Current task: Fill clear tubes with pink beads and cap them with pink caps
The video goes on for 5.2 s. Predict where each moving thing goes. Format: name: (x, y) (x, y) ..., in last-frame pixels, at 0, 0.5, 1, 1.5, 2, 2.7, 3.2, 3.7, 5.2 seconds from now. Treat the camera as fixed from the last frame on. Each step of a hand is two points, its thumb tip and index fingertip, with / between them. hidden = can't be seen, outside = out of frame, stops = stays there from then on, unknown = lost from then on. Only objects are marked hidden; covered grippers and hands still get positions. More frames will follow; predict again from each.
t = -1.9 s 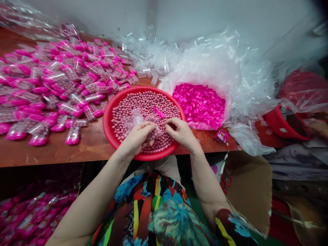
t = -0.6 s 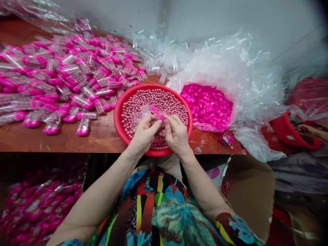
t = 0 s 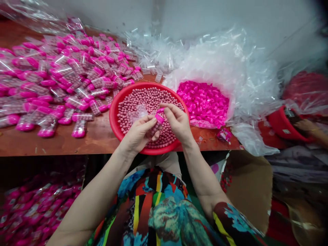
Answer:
clear plastic tube: hidden hidden hidden hidden (158, 114) (160, 110) (166, 109) (166, 118) (158, 126)
pink flip cap: hidden hidden hidden hidden hidden hidden (194, 109) (178, 103) (168, 113)
left hand: (162, 120)/(159, 122) (162, 121)/(159, 124) (164, 122)/(165, 130) (162, 121)/(162, 129) unknown
right hand: (161, 110)/(155, 106) (149, 131)/(155, 112) (154, 131)/(159, 113) (152, 132)/(158, 116) (158, 115)/(157, 110) (206, 110)/(204, 109) (191, 108)/(193, 107) (184, 109)/(182, 105) (175, 110)/(171, 110)

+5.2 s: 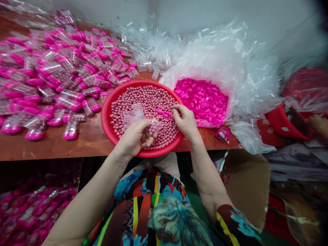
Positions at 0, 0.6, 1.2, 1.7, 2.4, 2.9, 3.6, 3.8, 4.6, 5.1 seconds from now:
clear plastic tube: (153, 128) (152, 126) (152, 126) (152, 126) (152, 129) (150, 129) (154, 126) (157, 127) (112, 105) hidden
pink flip cap: (164, 113) (149, 113) (152, 111) (151, 113) (150, 116) (155, 119) (157, 117) (156, 118) (107, 90) hidden
left hand: (154, 123)/(155, 129) (155, 122)/(155, 119) (154, 121)/(154, 120) (157, 122)/(157, 122) (158, 123)/(156, 125) (155, 121)/(155, 127) (162, 125)/(159, 122) (158, 121)/(159, 131) (109, 93)/(116, 98) (146, 119)/(149, 118)
right hand: (172, 110)/(168, 110) (158, 112)/(156, 113) (159, 121)/(155, 113) (159, 116)/(153, 116) (160, 121)/(153, 120) (150, 134)/(154, 115) (151, 129)/(155, 111) (150, 131)/(155, 112) (143, 123)/(141, 105) (150, 118)/(150, 109)

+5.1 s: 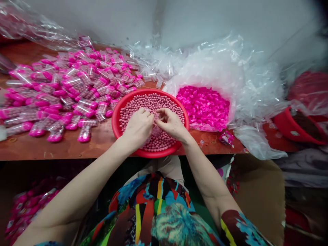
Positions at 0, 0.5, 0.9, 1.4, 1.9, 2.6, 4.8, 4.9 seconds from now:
clear plastic tube: (156, 120) (162, 115) (171, 119) (167, 122) (160, 128) (160, 133) hidden hidden
pink flip cap: hidden hidden (195, 116) (181, 104) (157, 117) (161, 122) hidden hidden
left hand: (152, 122)/(154, 121) (159, 116)/(161, 118) (174, 124)/(173, 122) (167, 122)/(170, 122) (162, 125)/(165, 128) (164, 127)/(165, 132) unknown
right hand: (156, 121)/(155, 114) (197, 114)/(194, 112) (193, 116)/(193, 116) (185, 109)/(187, 110) (165, 120)/(165, 118) (168, 117)/(160, 121) (144, 110)/(147, 111) (146, 109)/(151, 109)

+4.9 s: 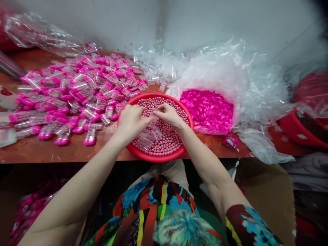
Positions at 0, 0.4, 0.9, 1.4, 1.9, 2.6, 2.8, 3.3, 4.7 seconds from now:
clear plastic tube: (155, 113) (168, 120) (165, 121) (173, 116) (170, 126) (163, 135) (163, 134) (161, 131) (162, 134)
pink flip cap: hidden hidden hidden (195, 115) (180, 114) (168, 124) (164, 123) (169, 118) (165, 126)
right hand: (150, 113)/(155, 112) (171, 117)/(175, 117) (205, 117)/(201, 119) (193, 115)/(192, 113) (186, 121)/(183, 113) (165, 127)/(166, 124) (163, 127)/(164, 125) (171, 122)/(168, 116) (167, 127)/(165, 125)

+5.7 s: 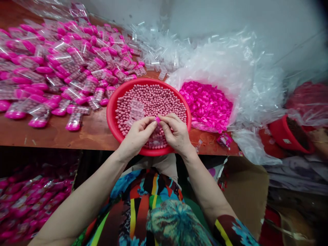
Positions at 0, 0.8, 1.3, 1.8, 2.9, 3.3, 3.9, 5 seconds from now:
clear plastic tube: hidden hidden (153, 125) (156, 122) (165, 116) (160, 119) (159, 121) (156, 123)
pink flip cap: hidden hidden hidden hidden (194, 111) (166, 105) (158, 110) (156, 110)
left hand: (162, 122)/(162, 123) (168, 128)/(165, 131) (91, 66)/(83, 52) (151, 125)/(155, 128) (168, 113)/(170, 115) (167, 124)/(162, 113) (160, 118)/(162, 115) (161, 116)/(162, 117)
right hand: (163, 123)/(155, 119) (161, 96)/(151, 96) (157, 119)/(152, 115) (176, 113)/(174, 106) (194, 108)/(196, 108) (171, 108)/(170, 106) (167, 114)/(163, 108) (165, 115)/(161, 113)

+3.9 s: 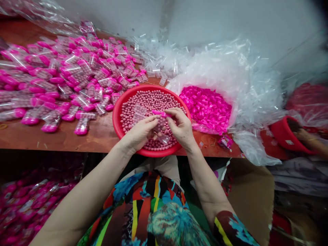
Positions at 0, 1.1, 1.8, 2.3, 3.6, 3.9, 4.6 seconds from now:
clear plastic tube: (160, 124) (158, 125) (166, 141) (163, 131) (154, 100) hidden hidden
pink flip cap: (159, 113) (158, 113) (174, 136) (169, 126) (155, 92) hidden hidden
clear plastic tube: hidden hidden hidden hidden hidden (152, 132) (166, 125)
left hand: (161, 121)/(164, 118) (163, 119)/(163, 120) (177, 143)/(172, 147) (173, 125)/(165, 132) (156, 92)/(157, 100) unknown
right hand: (168, 117)/(164, 112) (166, 118)/(162, 116) (155, 98)/(148, 105) (160, 98)/(151, 108) (145, 106)/(149, 85) (154, 136)/(151, 127) (172, 121)/(168, 121)

